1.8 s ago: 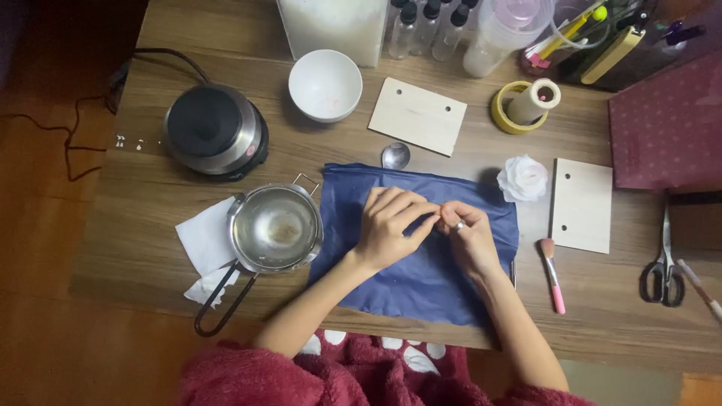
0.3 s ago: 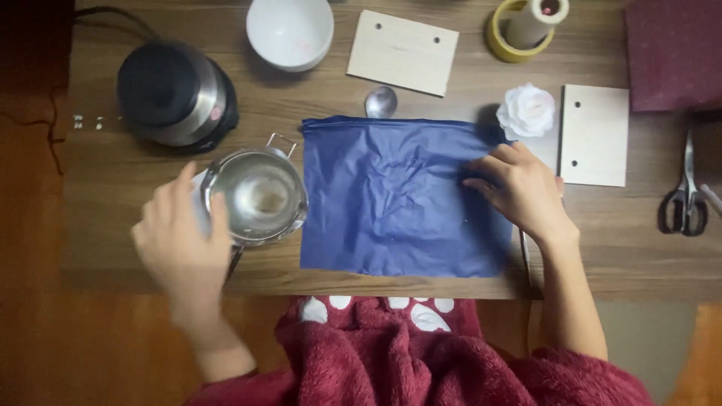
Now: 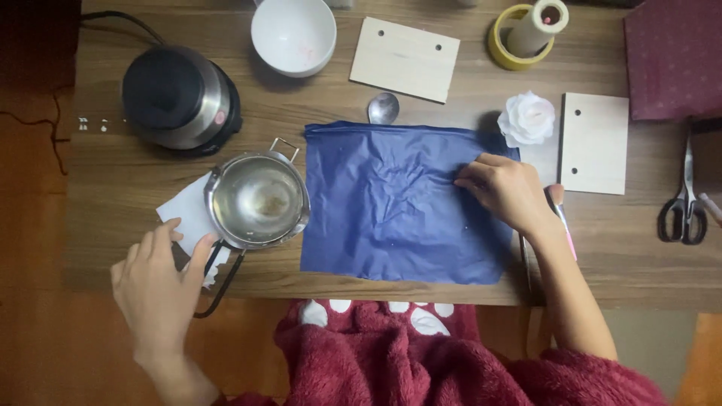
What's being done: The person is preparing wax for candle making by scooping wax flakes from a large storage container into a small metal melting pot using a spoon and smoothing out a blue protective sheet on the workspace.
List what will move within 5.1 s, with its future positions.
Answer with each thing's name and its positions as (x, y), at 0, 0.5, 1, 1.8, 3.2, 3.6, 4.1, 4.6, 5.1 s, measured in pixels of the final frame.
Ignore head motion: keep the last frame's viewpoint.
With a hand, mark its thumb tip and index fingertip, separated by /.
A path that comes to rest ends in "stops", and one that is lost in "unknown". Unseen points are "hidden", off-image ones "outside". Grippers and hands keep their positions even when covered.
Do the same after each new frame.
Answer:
metal spoon: (382, 109) (382, 109) (379, 114) (420, 192) (400, 162) (397, 157) (389, 148) (388, 151) (395, 156)
thin metal stick tool: (525, 262) (525, 262) hidden hidden (568, 219) (567, 161) (436, 157) (427, 160) (419, 164)
left hand: (211, 239)/(179, 226) (330, 260)/(331, 270) (324, 261)/(327, 260) (349, 200)/(384, 195) (388, 151)/(400, 170) (391, 148)/(410, 145) (388, 155)/(397, 128) (410, 163)/(397, 123) (398, 158)/(402, 132)
right hand: (461, 184)/(463, 180) (365, 187)/(330, 177) (383, 105)/(389, 98) (416, 147)/(446, 137) (571, 235)/(581, 221) (526, 180)/(546, 131) (447, 161)/(432, 142) (449, 165)/(429, 150) (437, 168)/(424, 158)

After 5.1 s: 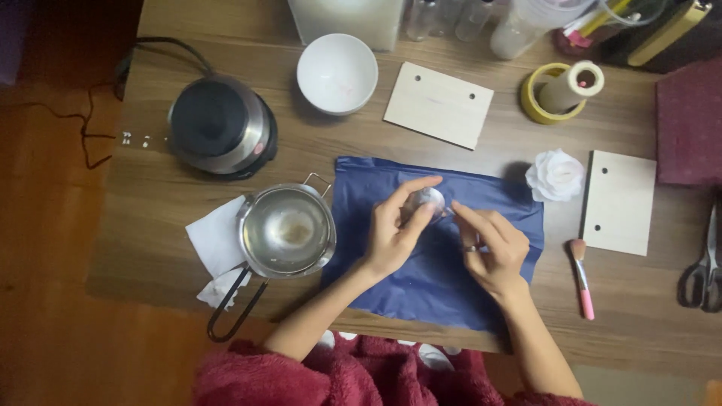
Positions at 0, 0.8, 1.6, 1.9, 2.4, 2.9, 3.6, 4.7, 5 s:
metal spoon: (426, 203) (431, 212) (429, 214) (431, 213) (447, 206) (435, 224) (365, 236) (312, 108) (319, 85)
thin metal stick tool: (449, 211) (450, 219) (450, 222) (457, 218) (497, 235) (484, 243) (433, 257) (406, 161) (423, 128)
left hand: (430, 205)/(435, 180) (448, 220)/(443, 184) (446, 222)/(442, 194) (452, 220)/(443, 178) (452, 215)/(462, 190) (440, 235)/(447, 199) (370, 249)/(365, 205) (319, 110)/(330, 113) (318, 79)/(328, 74)
right hand: (466, 216)/(455, 206) (457, 227)/(452, 212) (451, 228)/(445, 218) (461, 224)/(457, 203) (465, 219)/(456, 210) (448, 244)/(440, 227) (394, 251)/(368, 235) (326, 119)/(309, 95) (356, 78)/(338, 60)

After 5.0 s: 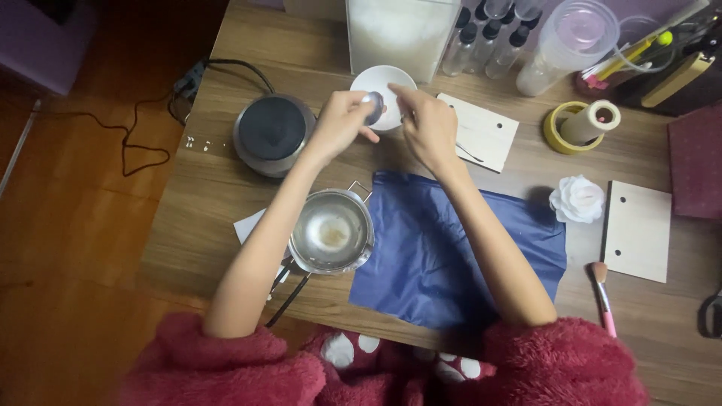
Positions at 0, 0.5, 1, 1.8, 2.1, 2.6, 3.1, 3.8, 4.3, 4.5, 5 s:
metal spoon: (373, 107) (370, 97) (384, 101) (325, 98) (319, 102) (375, 118) (328, 116) (303, 133) stops
thin metal stick tool: (463, 149) (473, 157) (477, 131) hidden hidden (495, 147) (445, 141) (395, 134) stops
left hand: (374, 101)/(381, 99) (359, 75)/(370, 99) (385, 82)/(389, 92) (300, 68)/(307, 62) (319, 80)/(315, 69) (357, 71)/(362, 92) (307, 82)/(318, 86) (284, 108)/(288, 96) (287, 116)/(292, 101) (287, 117)/(291, 102) (286, 117)/(289, 92)
right hand: (407, 103)/(392, 87) (395, 100)/(402, 83) (397, 82)/(423, 113) (343, 142)/(355, 161) (347, 147)/(354, 155) (413, 100)/(396, 93) (350, 151)/(354, 158) (324, 142)/(317, 132) (325, 140)/(325, 142) stops

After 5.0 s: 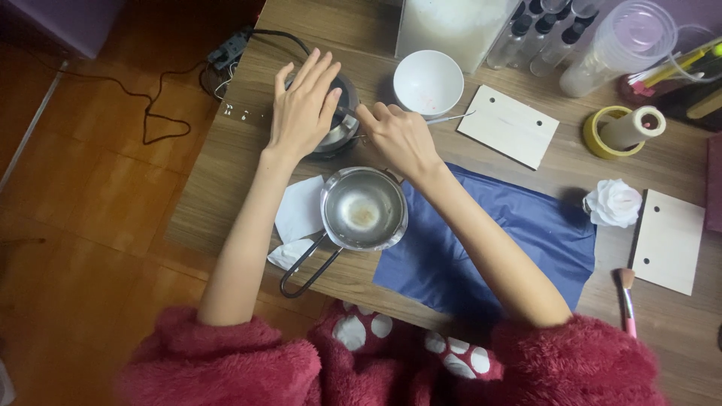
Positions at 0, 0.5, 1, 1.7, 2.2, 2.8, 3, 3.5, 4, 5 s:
metal spoon: (347, 113) (409, 75) (449, 76) (441, 77) (445, 74) (444, 76) (441, 77) (437, 80) (439, 79) (421, 99)
thin metal stick tool: (440, 120) (489, 102) hidden hidden hidden (537, 138) hidden hidden hidden (526, 135)
left hand: (336, 89)/(340, 65) (404, 49)/(407, 40) (440, 51)/(444, 71) (432, 56)/(442, 58) (436, 55)/(450, 63) (428, 58)/(447, 72) (425, 62)/(444, 74) (423, 65)/(440, 72) (422, 63)/(438, 73) (399, 43)/(427, 82)
right hand: (369, 120)/(369, 119) (432, 102)/(423, 118) (454, 53)/(466, 54) (463, 48)/(481, 43) (465, 69)/(458, 49) (461, 71)/(458, 71) (457, 77)/(460, 79) (452, 75)/(457, 82) (458, 72)/(454, 76) (457, 73)/(464, 83)

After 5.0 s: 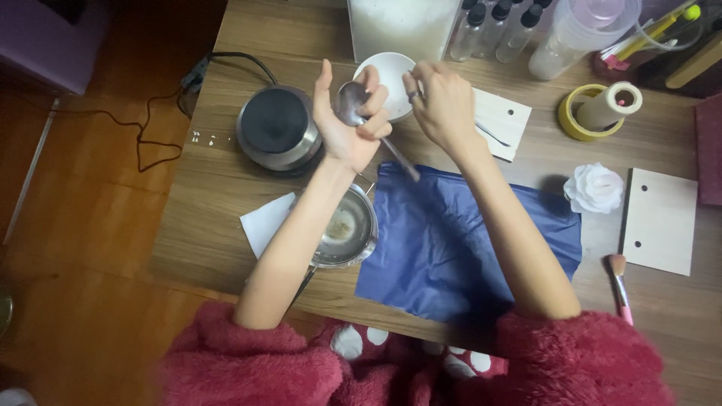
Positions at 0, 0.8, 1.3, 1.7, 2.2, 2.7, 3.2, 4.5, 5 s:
metal spoon: (359, 113) (393, 130) (447, 199) (439, 194) (451, 153) (452, 218) (482, 194) (473, 207) outside
thin metal stick tool: (485, 131) (483, 179) (481, 205) stops
left hand: (324, 60)/(364, 94) (369, 66)/(411, 71) (435, 147)/(472, 133) (406, 175)/(418, 160) (368, 123)/(351, 144) outside outside outside outside
right hand: (406, 76)/(417, 84) (442, 183)/(452, 183) (453, 229)/(429, 220) (469, 235)/(461, 223) (507, 167)/(518, 164) (484, 235)/(494, 236) (529, 218)/(531, 216) (517, 226)/(518, 225) outside

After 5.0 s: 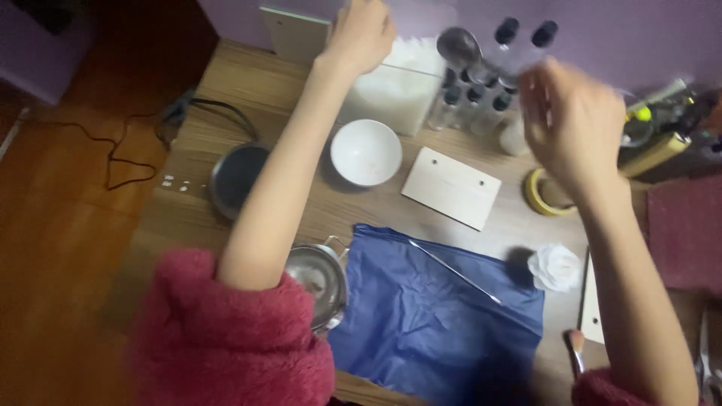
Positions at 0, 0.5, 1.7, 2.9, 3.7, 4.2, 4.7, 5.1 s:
metal spoon: (474, 60) (404, 64) (394, 59) (410, 70) (423, 41) (377, 55) (383, 58) (385, 53)
steel melting pot with black handle: (310, 286) (310, 286) (316, 246) (370, 149) (369, 155) (357, 156) (356, 152) (351, 150)
left hand: (385, 23)/(377, 37) (267, 240)/(251, 255) (289, 308)/(309, 301) (357, 207)/(365, 199) (358, 217)/(368, 208) (347, 221)/(356, 221) (347, 216)/(356, 214) (344, 214)/(358, 202)
right hand: (529, 80)/(534, 91) (451, 33)/(456, 52) (423, 57)/(412, 58) (458, 80)/(456, 86) (476, 56)/(482, 63) (414, 47)/(408, 49) (394, 47)/(402, 53) (412, 51)/(414, 46)

